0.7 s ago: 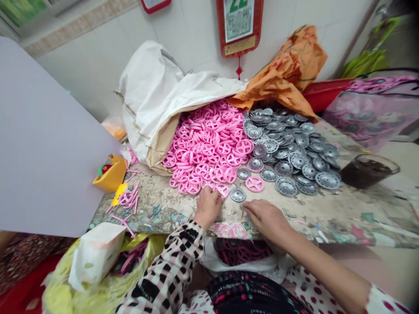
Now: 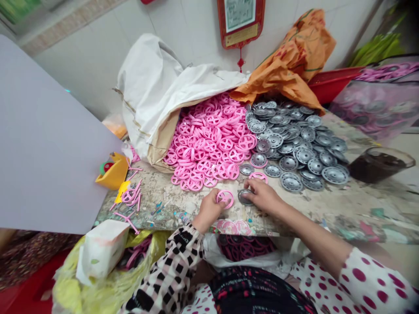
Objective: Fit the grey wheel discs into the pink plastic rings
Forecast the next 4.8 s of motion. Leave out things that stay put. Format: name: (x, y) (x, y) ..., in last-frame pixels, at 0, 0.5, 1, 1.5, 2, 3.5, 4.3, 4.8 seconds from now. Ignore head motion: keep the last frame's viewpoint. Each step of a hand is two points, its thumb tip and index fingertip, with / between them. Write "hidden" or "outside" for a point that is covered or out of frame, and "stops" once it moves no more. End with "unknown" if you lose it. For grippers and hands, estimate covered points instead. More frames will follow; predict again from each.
pink plastic ring: (230, 196) (236, 204) (242, 210) hidden hidden hidden hidden hidden
grey wheel disc: (245, 196) (237, 206) (241, 217) hidden hidden hidden hidden hidden
pink plastic ring: hidden hidden hidden hidden (218, 187) (234, 202) hidden hidden
grey wheel disc: (246, 169) (246, 169) (246, 169) (246, 169) (242, 168) (235, 206) hidden hidden
pink plastic ring: (258, 178) (258, 178) (258, 178) (258, 178) (258, 178) (258, 178) (258, 178) (248, 188)
right hand: (244, 196)/(244, 191) (242, 200)/(245, 199) (243, 215)/(238, 211) (236, 187)/(234, 177) (236, 178)/(235, 173) (236, 201)/(235, 198) unknown

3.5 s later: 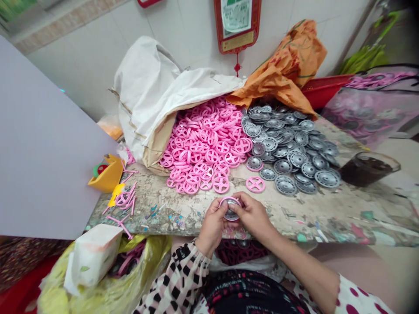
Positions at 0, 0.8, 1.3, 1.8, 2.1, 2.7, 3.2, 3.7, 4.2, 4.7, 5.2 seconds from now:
pink plastic ring: (255, 184) (255, 184) (244, 192) (245, 192) (245, 192) (246, 193) (246, 207) (244, 220) hidden hidden hidden
grey wheel disc: (255, 162) (255, 162) (255, 162) (255, 162) (253, 162) (270, 202) (251, 209) (246, 228) hidden hidden hidden
pink plastic ring: hidden hidden hidden hidden (254, 169) (254, 169) (254, 169) (254, 169) (246, 176) (249, 202) (250, 204)

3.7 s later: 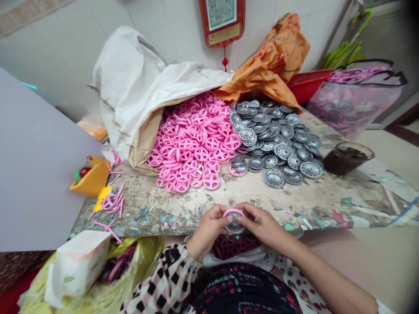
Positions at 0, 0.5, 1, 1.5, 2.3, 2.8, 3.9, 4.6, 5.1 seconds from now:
pink plastic ring: (237, 172) (234, 172) (234, 198) (234, 200) (235, 211) (234, 217) hidden hidden hidden
grey wheel disc: (274, 178) (274, 178) (274, 178) (271, 175) (236, 214) (235, 219) hidden hidden hidden
pink plastic ring: (211, 181) (211, 181) (211, 181) (211, 181) (211, 181) (211, 181) (215, 184) (232, 205) (229, 211)
grey wheel disc: hidden hidden hidden hidden (273, 176) (273, 176) (271, 171) (234, 206) (230, 220)
left hand: (235, 218)/(229, 216) (231, 248)/(234, 243) (231, 199)/(227, 196) (230, 203)/(227, 200) (236, 210)/(231, 209) (238, 216)/(234, 213) (216, 186)/(210, 179) (235, 204)/(228, 201) (231, 208)/(231, 211)
right hand: (238, 215)/(234, 211) (235, 175)/(234, 176) (245, 193)/(244, 195) (274, 181)/(274, 178) (236, 209)/(232, 203) (235, 212)/(233, 209) (272, 180)/(266, 173) (236, 202)/(230, 196) (230, 212)/(229, 210)

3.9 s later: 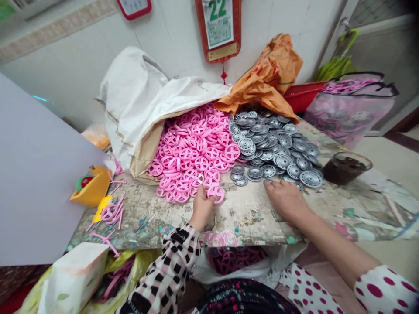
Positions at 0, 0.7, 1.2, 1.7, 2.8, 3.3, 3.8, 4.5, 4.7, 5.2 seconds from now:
pink plastic ring: (216, 194) (233, 218) (230, 224) (225, 216) hidden hidden hidden hidden hidden hidden
grey wheel disc: (271, 181) (234, 219) (231, 233) (225, 219) hidden hidden hidden hidden hidden hidden
pink plastic ring: hidden (212, 186) (212, 186) (212, 186) (214, 184) (221, 192) (226, 208) (235, 218) (231, 261) hidden
grey wheel disc: hidden (238, 172) (238, 172) (238, 172) (235, 172) (233, 188) (233, 202) (235, 227) (233, 265) hidden
left hand: (217, 196)/(211, 189) (236, 216)/(229, 212) (232, 220)/(232, 223) (222, 216)/(226, 212) (212, 188)/(208, 176) (215, 196)/(217, 181) (229, 213)/(226, 203) (235, 216)/(229, 211) (221, 211)/(218, 207) (213, 190)/(215, 184)
right hand: (273, 190)/(267, 183) (237, 214)/(231, 207) (231, 224)/(231, 222) (231, 219)/(235, 217) (236, 178)/(237, 168) (236, 191)/(235, 189) (238, 198)/(235, 195) (237, 224)/(233, 220) (236, 258)/(231, 258) (238, 192)/(237, 186)

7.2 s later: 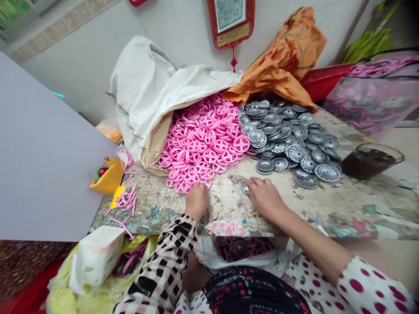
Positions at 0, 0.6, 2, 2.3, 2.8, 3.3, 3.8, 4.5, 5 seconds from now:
pink plastic ring: (204, 183) (233, 198) hidden hidden hidden hidden hidden hidden hidden
grey wheel disc: (246, 188) (242, 195) hidden hidden hidden hidden hidden hidden hidden
pink plastic ring: hidden (208, 175) (207, 187) (232, 196) (241, 200) (243, 207) hidden hidden hidden
grey wheel disc: (264, 166) (264, 166) (260, 169) (257, 181) (243, 197) (245, 211) hidden hidden hidden
pink plastic ring: hidden hidden hidden hidden hidden (208, 175) (204, 185) (232, 203) (228, 208)
grey wheel disc: hidden hidden hidden hidden (258, 183) (258, 183) (258, 183) (252, 187) (230, 204)
left hand: (203, 190)/(206, 189) (231, 199)/(228, 198) (206, 193)/(208, 193) (225, 194)/(223, 195) (237, 198)/(234, 196) (243, 208)/(234, 205) (205, 189)/(208, 185) (228, 213)/(227, 203) (233, 216)/(226, 201)
right hand: (248, 189)/(245, 182) (245, 191)/(251, 193) (260, 176)/(258, 170) (258, 187)/(255, 185) (248, 192)/(242, 189) (245, 202)/(242, 201) (241, 229)/(236, 221) (255, 182)/(249, 176) (233, 201)/(229, 195)

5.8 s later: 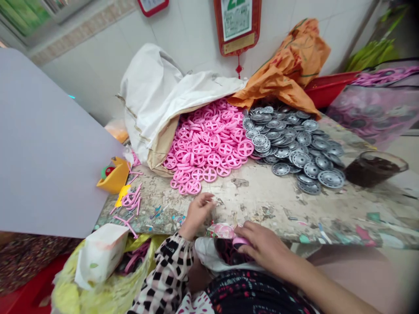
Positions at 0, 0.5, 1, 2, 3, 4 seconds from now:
pink plastic ring: (193, 187) (200, 186) (236, 198) (231, 210) (229, 206) (239, 246)
pink plastic ring: hidden (189, 185) (218, 186) stops
grey wheel disc: hidden hidden (256, 181) (253, 194) (231, 210) (240, 247)
left hand: (214, 202)/(213, 197) (204, 191)/(201, 182) (237, 209)/(238, 196) (235, 209)/(227, 203) (216, 192)/(236, 201) (225, 209)/(228, 210)
right hand: (241, 244)/(233, 235) (291, 175)/(304, 166) (264, 174)/(268, 175) (253, 196)/(252, 198) (235, 206)/(238, 207) (243, 242)/(239, 238)

